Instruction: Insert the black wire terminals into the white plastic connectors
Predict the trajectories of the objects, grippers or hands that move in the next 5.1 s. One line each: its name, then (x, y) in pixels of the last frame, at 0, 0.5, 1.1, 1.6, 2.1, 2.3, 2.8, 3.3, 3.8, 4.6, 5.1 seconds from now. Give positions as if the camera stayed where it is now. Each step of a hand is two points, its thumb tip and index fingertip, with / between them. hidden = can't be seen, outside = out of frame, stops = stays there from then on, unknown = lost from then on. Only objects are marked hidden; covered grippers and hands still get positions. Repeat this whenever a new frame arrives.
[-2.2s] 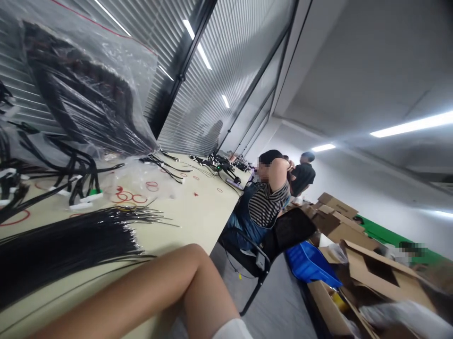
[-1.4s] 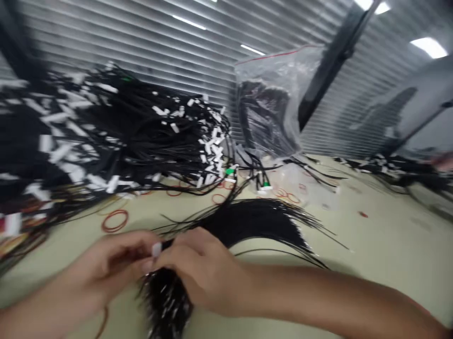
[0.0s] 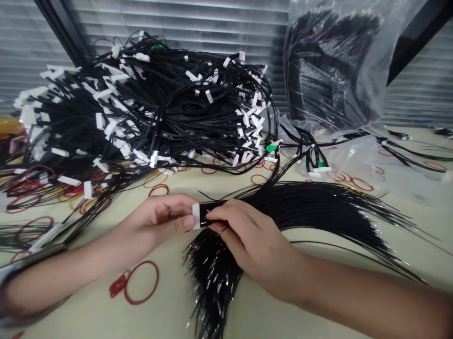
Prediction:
black wire with metal terminal: hidden hidden (223, 219) (219, 230) (221, 221) (220, 217) (214, 221) (218, 215) (215, 220) (212, 218) (219, 217)
left hand: (201, 223)/(201, 226) (200, 214)/(201, 219) (199, 215)/(208, 217) (202, 225)/(208, 226) (201, 221)/(204, 221) (202, 221)/(206, 220) (202, 225)/(206, 227) (203, 221)/(203, 225) (197, 217)/(203, 225) (205, 224)/(207, 223) (201, 218)/(208, 224)
right hand: (217, 223)/(205, 223) (221, 274)/(212, 284) (224, 215)/(222, 221) (220, 228)/(220, 245) (225, 219)/(214, 220) (224, 214)/(213, 213) (220, 220)/(205, 218) (222, 216)/(212, 215) (218, 217)/(216, 224) (222, 215)/(209, 218) (225, 216)/(211, 212)

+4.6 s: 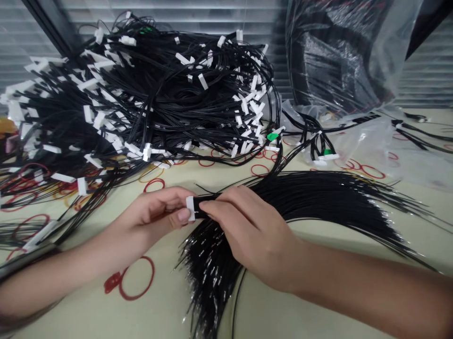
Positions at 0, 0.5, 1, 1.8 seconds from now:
right hand: (215, 209)/(203, 212) (219, 210)/(205, 206) (222, 217)/(210, 224) (222, 211)/(208, 216)

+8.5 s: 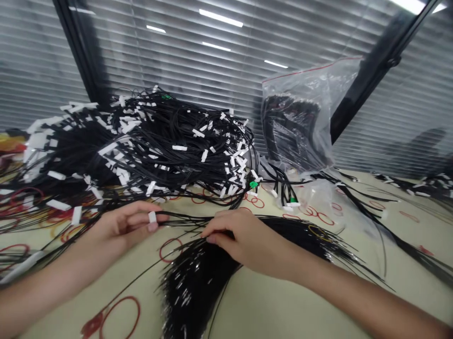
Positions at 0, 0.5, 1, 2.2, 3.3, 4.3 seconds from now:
white plastic connector with black wires: (152, 218) (153, 228) (155, 227) (155, 230) (159, 238) (159, 242)
left hand: (164, 224)/(163, 213) (164, 237)/(164, 226) (167, 236)/(169, 225) (169, 239)/(175, 229) (167, 242)/(178, 232) (167, 246)/(177, 235)
right hand: (210, 237)/(200, 243) (207, 234)/(204, 241) (210, 290)/(212, 306) (205, 273)/(200, 281) (198, 238)/(198, 253) (200, 243)/(204, 264)

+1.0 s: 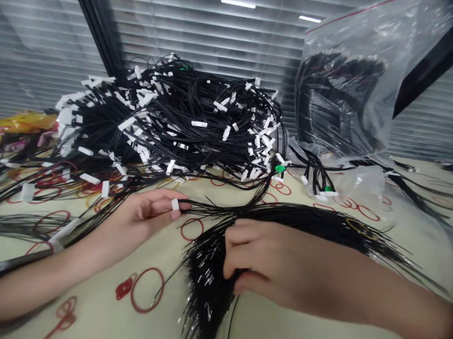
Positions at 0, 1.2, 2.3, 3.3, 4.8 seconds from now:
white plastic connector with black wires: (175, 205) (175, 208) (179, 216) (180, 220) (178, 223)
left hand: (187, 215)/(188, 204) (189, 218)/(195, 209) (187, 221)/(197, 212) (187, 224)/(197, 215) (188, 229)/(201, 223)
right hand: (232, 272)/(235, 288) (228, 256)/(223, 264) (219, 219)/(219, 234) (220, 225)/(226, 246) (220, 228)/(224, 249)

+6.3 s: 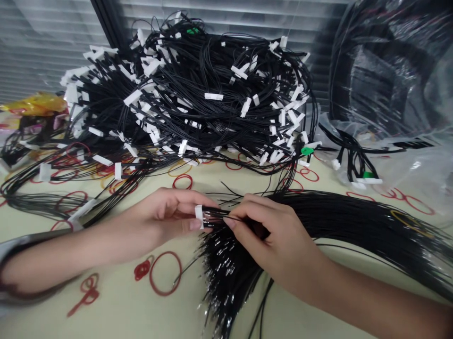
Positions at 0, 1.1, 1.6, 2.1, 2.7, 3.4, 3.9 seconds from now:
black wire with metal terminal: (229, 217) (229, 221) (230, 223) (230, 224) stops

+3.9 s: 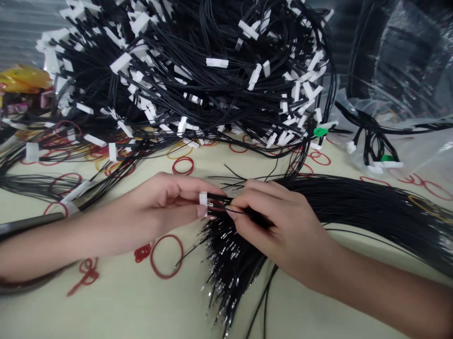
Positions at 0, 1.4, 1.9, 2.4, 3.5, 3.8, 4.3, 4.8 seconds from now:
white plastic connector with black wires: (203, 202) (204, 203) (206, 205) (207, 207) (204, 196) (201, 191) (199, 191) (203, 191)
black wire with metal terminal: (232, 210) (233, 210) (231, 213) (232, 222) (237, 209) (225, 204) hidden hidden
left hand: (213, 210)/(237, 196) (216, 213)/(243, 191) (216, 214)/(242, 202) (215, 213)/(237, 220) (215, 198)/(241, 189) (209, 195)/(230, 183) (205, 189)/(219, 176) (209, 192)/(223, 184)
right hand: (235, 206)/(232, 221) (237, 207)/(237, 224) (234, 207)/(235, 223) (232, 211)/(238, 232) (233, 207)/(219, 199) (239, 206)/(225, 211) (247, 224)/(229, 234) (237, 208)/(227, 218)

